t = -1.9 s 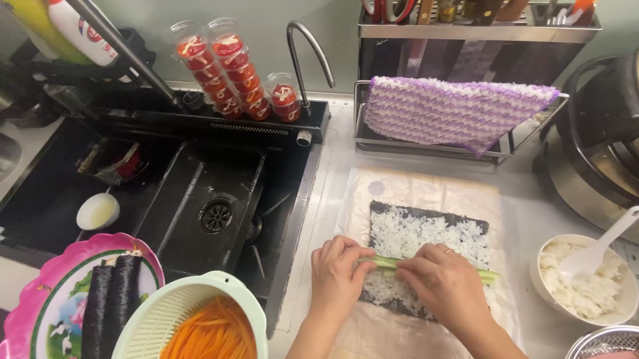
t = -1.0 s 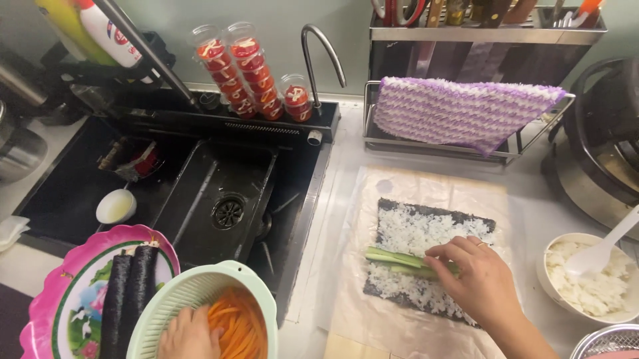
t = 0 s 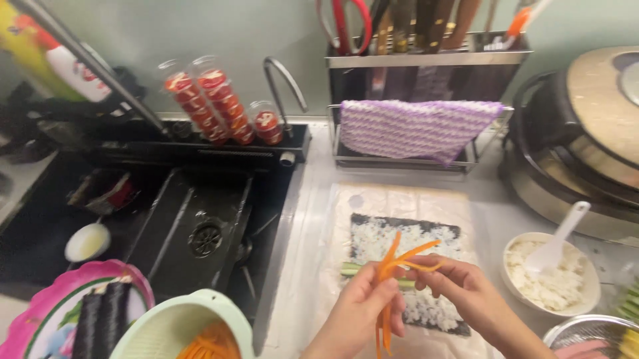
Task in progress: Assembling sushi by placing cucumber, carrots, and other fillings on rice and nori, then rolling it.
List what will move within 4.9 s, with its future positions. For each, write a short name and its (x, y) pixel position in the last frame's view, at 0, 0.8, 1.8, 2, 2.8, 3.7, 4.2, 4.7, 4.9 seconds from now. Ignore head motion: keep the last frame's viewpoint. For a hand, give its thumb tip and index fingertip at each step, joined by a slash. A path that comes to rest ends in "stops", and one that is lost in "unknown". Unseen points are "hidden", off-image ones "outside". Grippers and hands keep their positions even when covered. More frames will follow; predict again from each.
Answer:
bunch of long carrot strips: (386, 277) (399, 269) (409, 279) (411, 281) (416, 281) (426, 262) (420, 252) (425, 263) (429, 263)
left hand: (392, 282)/(404, 277) (402, 281)/(420, 273) (405, 259)/(420, 259) (411, 258)/(426, 251) (411, 267)/(424, 250) (419, 265)/(437, 270) (407, 237)/(413, 251) (400, 249)/(395, 262) (408, 251)/(415, 248)
right hand: (424, 272)/(406, 265) (504, 225)/(480, 218) (432, 267)/(419, 275) (421, 268)/(414, 273) (420, 270)/(417, 281) (433, 249)/(423, 253) (439, 249)/(436, 248) (455, 264)/(451, 264) (454, 267)/(452, 258)

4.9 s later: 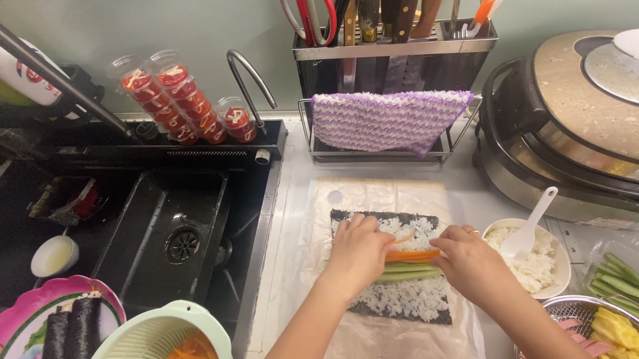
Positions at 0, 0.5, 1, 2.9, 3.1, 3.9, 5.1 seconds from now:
bunch of long carrot strips: (409, 255) (414, 259) (405, 258) (385, 258) stops
left hand: (388, 246)/(395, 242) (405, 256)/(407, 255) (381, 256)/(387, 250) unknown
right hand: (434, 257)/(432, 249) (430, 262)/(424, 256) (431, 263)/(430, 259) (414, 249)/(404, 247) (412, 251)/(404, 248) (413, 255)/(405, 252) (378, 301)/(355, 263)

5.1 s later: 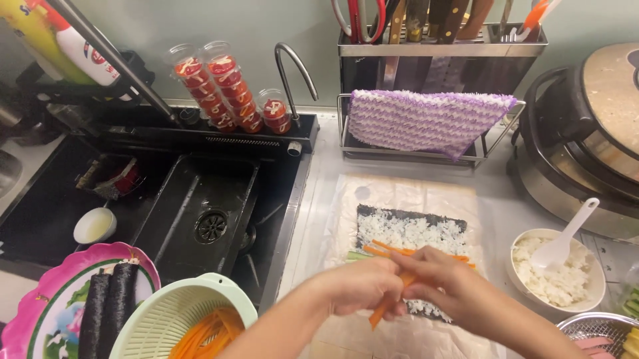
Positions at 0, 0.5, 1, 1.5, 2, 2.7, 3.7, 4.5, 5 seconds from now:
small bunch of carrot strips: (389, 297) (373, 246) (367, 243) (370, 244) (371, 245) (374, 246) (378, 242) stops
left hand: (394, 301)/(411, 295) (360, 227)/(371, 229) (352, 228)/(364, 232) (363, 239)/(366, 240) (356, 233)/(363, 236) (351, 233)/(365, 236) (189, 307)/(187, 303) unknown
right hand: (405, 292)/(384, 254) (388, 249)/(384, 235) (381, 246)/(380, 239) (386, 251)/(388, 248) (392, 253)/(390, 249) (392, 235)/(373, 230) (422, 259)/(416, 250) (444, 250)/(432, 242) (425, 278)/(407, 264)

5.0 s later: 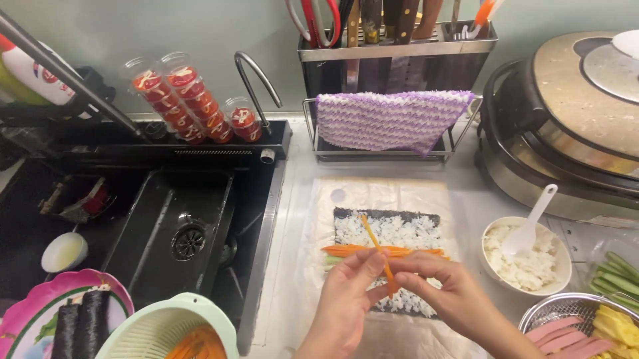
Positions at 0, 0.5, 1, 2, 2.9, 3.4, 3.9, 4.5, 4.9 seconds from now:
single thin carrot strip: (377, 247) (402, 248) (411, 252) hidden hidden hidden hidden hidden hidden
pink ham strip: hidden hidden hidden (554, 347) (560, 341) (394, 292) (354, 269) (391, 275) (388, 278)
left hand: (378, 253)/(385, 257) (392, 251)/(391, 246) (405, 256)/(402, 247) (412, 255)/(406, 240) (337, 271)/(332, 248) (323, 266)/(332, 252) (329, 278)/(332, 256) (362, 275)/(358, 274) (376, 276)/(373, 275)
right hand: (398, 277)/(381, 265) (426, 254)/(418, 241) (427, 260)/(423, 248) (559, 349)/(545, 322) (542, 340)/(562, 354) (397, 295)/(383, 293) (356, 275)/(357, 267) (414, 282)/(416, 267) (400, 280)/(400, 273)

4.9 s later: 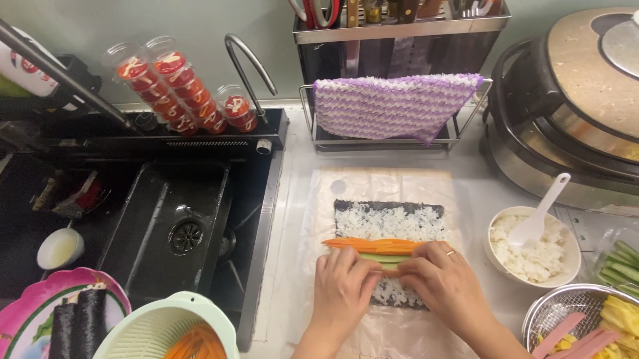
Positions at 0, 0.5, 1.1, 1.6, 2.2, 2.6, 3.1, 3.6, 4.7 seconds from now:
thin yellow omelette strip: hidden hidden hidden hidden hidden outside (616, 324) (387, 250) (403, 261)
left hand: (378, 273)/(375, 271) (355, 274)/(343, 261) (344, 275)/(337, 272) (359, 275)/(347, 264) (379, 270)/(369, 260) (375, 269)/(368, 261) (391, 275)/(384, 256) (372, 264)/(372, 247) (359, 259)/(364, 249)
right hand: (403, 275)/(403, 268) (436, 283)/(450, 259) (418, 277)/(422, 271) (420, 280)/(430, 263) (621, 348)/(622, 343) outside (593, 330)/(577, 309) (396, 251)/(388, 245) outside

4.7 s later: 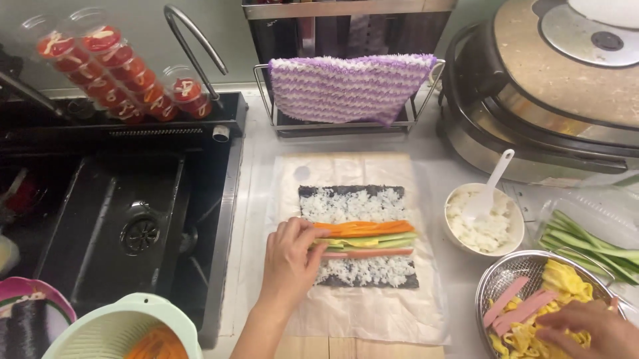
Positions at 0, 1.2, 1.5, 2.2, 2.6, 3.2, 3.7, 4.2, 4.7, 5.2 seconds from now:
yellow omelette strips: (544, 334) (339, 233) (325, 239) (337, 239) (351, 239) (352, 239) (351, 239) (313, 240) stops
long yellow omelette strip: hidden hidden hidden hidden hidden hidden (545, 319) (557, 283) (401, 230) (397, 233)
left hand: (322, 244)/(326, 235) (317, 239)/(324, 229) (302, 239)/(309, 228) (313, 242)/(316, 226) (347, 246)/(345, 233) (347, 246)/(347, 231) (343, 247)/(344, 234) (365, 245)/(365, 223) (387, 247)/(389, 237) (399, 241)/(413, 252)
right hand: (540, 329)/(533, 322) (344, 241)/(344, 236) (338, 238)/(333, 235) (350, 237)/(347, 233) (415, 238)/(407, 229) (532, 336)/(542, 320) (531, 325)/(544, 323) (577, 300)/(576, 304) (430, 232)/(435, 240) (404, 235)/(409, 241)

